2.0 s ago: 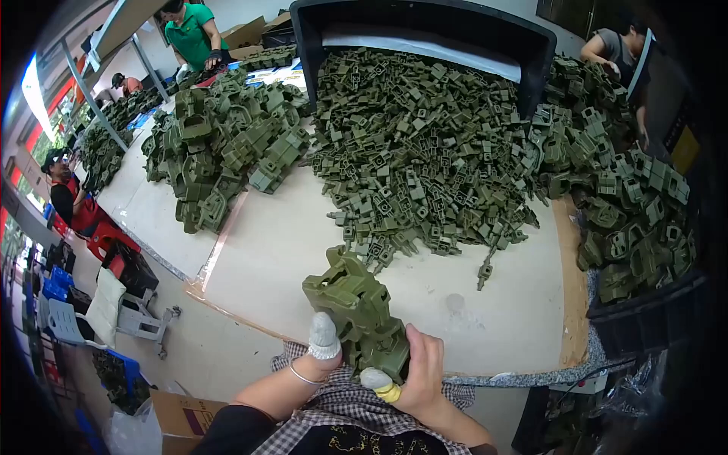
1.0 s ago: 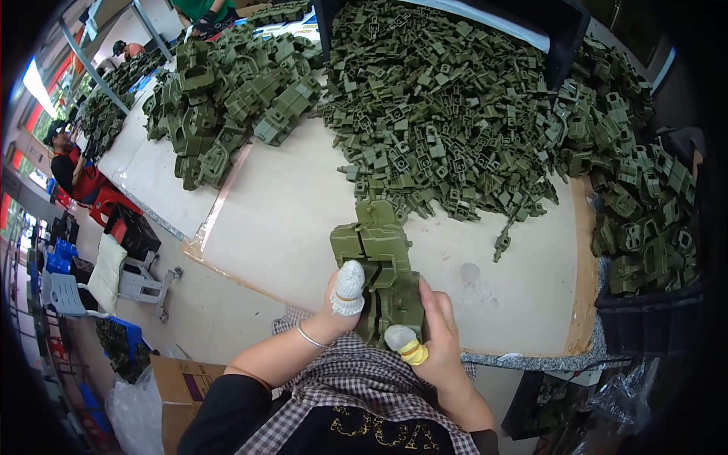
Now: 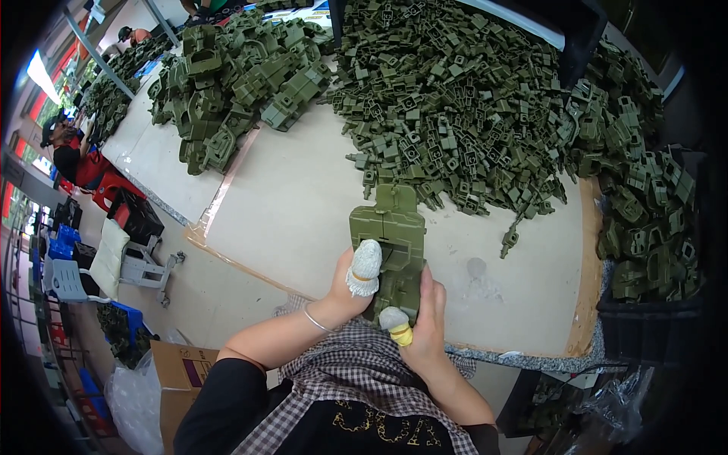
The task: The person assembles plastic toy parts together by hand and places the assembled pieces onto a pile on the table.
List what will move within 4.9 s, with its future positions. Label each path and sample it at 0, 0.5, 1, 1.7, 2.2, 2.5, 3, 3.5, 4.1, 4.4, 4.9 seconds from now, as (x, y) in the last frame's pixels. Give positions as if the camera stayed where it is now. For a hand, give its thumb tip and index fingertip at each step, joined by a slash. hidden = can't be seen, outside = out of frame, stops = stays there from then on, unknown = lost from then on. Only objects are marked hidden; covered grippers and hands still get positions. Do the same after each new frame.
green toy truck body: (390, 257) (342, 257) (399, 278) (406, 268) (418, 270) (420, 265) (373, 179) (231, 60) hidden hidden hidden
left hand: (383, 250)/(394, 230) (346, 251)/(362, 218) (417, 267)/(425, 223) (370, 257)/(394, 222) (365, 277)/(379, 245) (370, 275)/(384, 244) (315, 200)/(311, 170) (205, 85)/(196, 75) (221, 139)/(204, 117) (347, 281)/(336, 242) (357, 292)/(352, 265)
right hand: (384, 311)/(428, 264) (389, 324)/(426, 265) (424, 302)/(436, 248) (444, 294)/(453, 245) (406, 279)/(406, 252) (417, 264)/(413, 239) (438, 301)/(466, 262) unknown

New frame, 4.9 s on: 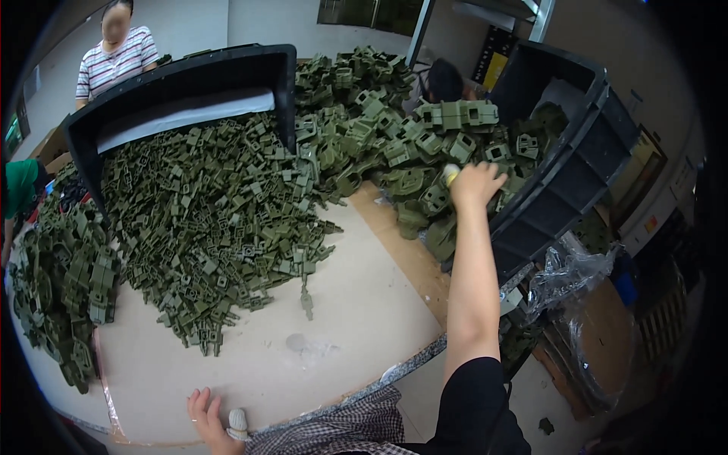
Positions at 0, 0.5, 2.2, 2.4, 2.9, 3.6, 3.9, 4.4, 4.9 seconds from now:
green toy truck body half with pegs: hidden hidden hidden hidden hidden (238, 395) (257, 418) (227, 428) (236, 427)
green toy truck body half: hidden hidden hidden hidden hidden (255, 377) (288, 407) (349, 276) (356, 271)
black plastic crate: (548, 154) (551, 149) (546, 146) (543, 145) (502, 206) stops
left hand: (239, 415)/(218, 400) (242, 414)/(224, 398) (240, 415)/(224, 403) (239, 414)/(223, 403) (240, 412)/(225, 400) (209, 379)/(225, 353) (266, 414)/(251, 377) (190, 400)/(219, 387) (189, 397)/(230, 382)
right hand: (462, 176)/(472, 167) (523, 170)/(577, 170) (513, 188)/(561, 180) (514, 190)/(563, 185) (425, 210)/(438, 186) (284, 437)/(259, 403) (266, 405)/(251, 366) (292, 307)/(286, 283) (278, 370)/(266, 354)

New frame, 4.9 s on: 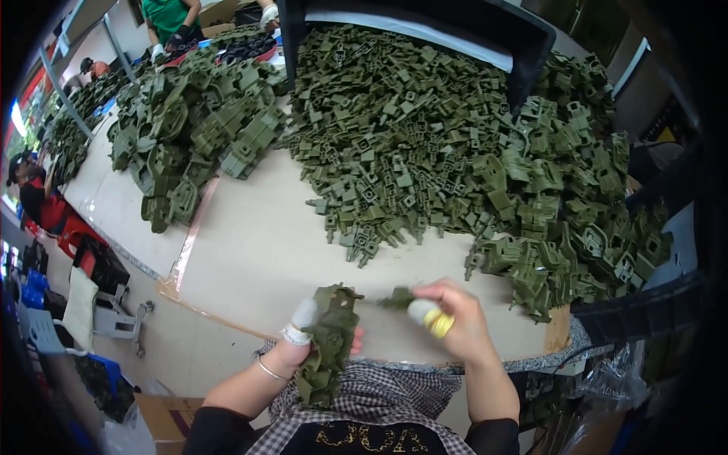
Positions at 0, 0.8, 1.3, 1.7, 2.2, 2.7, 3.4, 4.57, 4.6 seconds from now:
green toy truck body half with pegs: (328, 345) (391, 356) (405, 367) (388, 378) (388, 405) (395, 417) (388, 375) (356, 301) (360, 306)
small green toy gun part: (397, 300) hidden hidden hidden hidden hidden hidden (370, 332) (372, 335)
left hand: (304, 294)/(348, 297) (383, 372)/(388, 326) (398, 398)/(402, 382) (376, 399)/(376, 373) (375, 418)/(386, 395) (378, 438)/(388, 409) (375, 394)/(391, 353) (318, 342)/(342, 318) (325, 348)/(342, 318)
right hand: (418, 312)/(418, 291) (416, 355)/(409, 344) (423, 372)/(413, 349) (402, 370)/(403, 360) (402, 401)/(407, 386) (417, 408)/(411, 393) (405, 377)/(410, 364) (377, 348)/(377, 330) (379, 346)/(381, 329)

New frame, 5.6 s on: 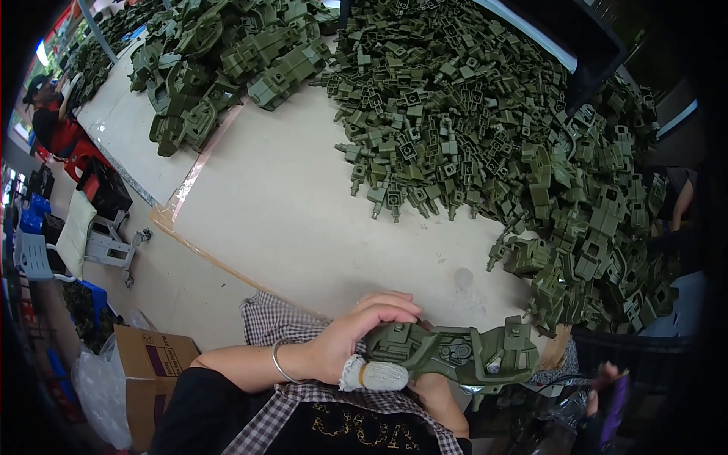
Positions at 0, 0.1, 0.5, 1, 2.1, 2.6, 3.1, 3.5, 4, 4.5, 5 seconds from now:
green toy truck body half with pegs: (449, 351) (452, 347) (463, 318) (396, 294) (341, 307) (396, 338) (375, 345) (363, 328) (400, 315) (407, 311) (398, 314)
green toy truck body half: (541, 267) (541, 267) (541, 267) (541, 267) (357, 291) (409, 321) (400, 326) (383, 314) (396, 286) (406, 289) (395, 285)
left hand: (395, 378)/(411, 318) (396, 380)/(411, 322) (388, 357)/(405, 303) (310, 276)/(364, 261) (299, 277)/(352, 245) (374, 301)/(393, 266) (378, 312)/(390, 278) (334, 268)/(375, 248) (374, 283)/(392, 208) (375, 298)/(392, 272) (379, 274)/(400, 240)
right hand: (393, 348)/(395, 330) (391, 348)/(394, 330) (414, 339)/(415, 312) (529, 334)/(566, 315) (353, 353)/(391, 304) (394, 318)/(436, 260) (379, 319)/(426, 275) (416, 313)/(450, 244) (411, 321)/(422, 267) (410, 316)/(422, 272) (420, 306)/(423, 262)

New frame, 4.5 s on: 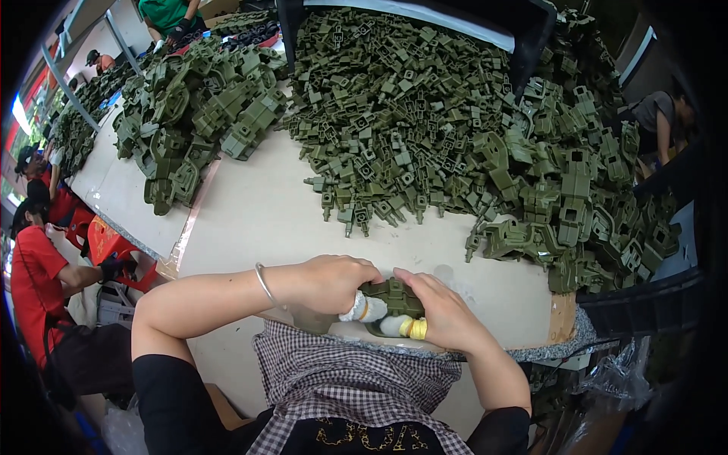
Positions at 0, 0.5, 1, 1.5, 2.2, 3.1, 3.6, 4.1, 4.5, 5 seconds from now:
green toy truck body half with pegs: (375, 307) (365, 308) (386, 285) (379, 280) (337, 258) (145, 86) stops
green toy truck body half: (381, 291) (368, 288) (389, 269) (384, 268) (340, 241) (153, 80) stops
green toy truck body half with pegs: (519, 241) (519, 241) (519, 241) (519, 241) (519, 241) (518, 238) (390, 300) (384, 320) (314, 304) (325, 325)
green toy truck body half: (521, 234) (521, 234) (521, 234) (521, 234) (521, 234) (523, 231) (421, 294) (422, 316) (441, 269) (434, 257)
small green toy gun part: (472, 243) (472, 243) (472, 243) (472, 243) (472, 243) (472, 243) (472, 243) (472, 243) (472, 243) (504, 249)
left hand: (362, 307)/(375, 281) (359, 285)/(374, 250) (329, 301)/(335, 256) (331, 299)/(338, 255) (298, 266)/(299, 222) (134, 109)/(106, 122) (402, 322)/(401, 255) (394, 338)/(392, 283) (284, 263)/(326, 259) (302, 282)/(352, 298)
right hand: (398, 318)/(401, 275) (405, 307)/(399, 266) (356, 299)/(352, 264) (354, 307)/(351, 247) (392, 315)/(401, 246) (506, 250)/(516, 234) (418, 314)/(432, 279) (399, 315)/(425, 267) (478, 247)/(493, 220) (498, 265)/(508, 240)

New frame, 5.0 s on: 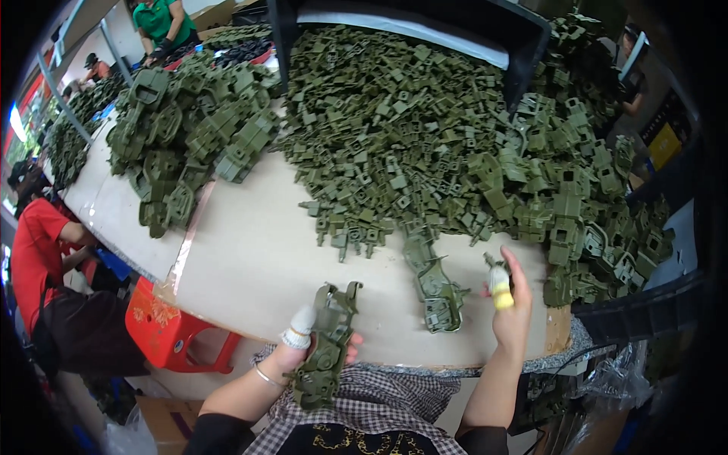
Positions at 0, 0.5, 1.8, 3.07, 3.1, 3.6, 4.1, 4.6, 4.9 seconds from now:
green toy truck body half with pegs: (326, 345) (357, 367) (379, 379) (366, 293) (370, 295) (411, 337) (385, 297) (302, 309) (297, 315)
left hand: (303, 305)/(350, 318) (364, 386)/(361, 328) (368, 396)/(372, 375) (324, 342)/(326, 315) (332, 350)/(327, 318) (375, 377)/(362, 329) (331, 333)/(344, 305) (262, 297)/(312, 288) (262, 303)/(303, 291)
right hand: (489, 283)/(498, 258) (384, 352)/(385, 340) (396, 379)/(386, 363) (368, 350)/(362, 338) (368, 350)/(362, 339) (363, 343)/(359, 324) (372, 347)/(368, 330) (463, 284)/(476, 260) (440, 292)/(449, 273)

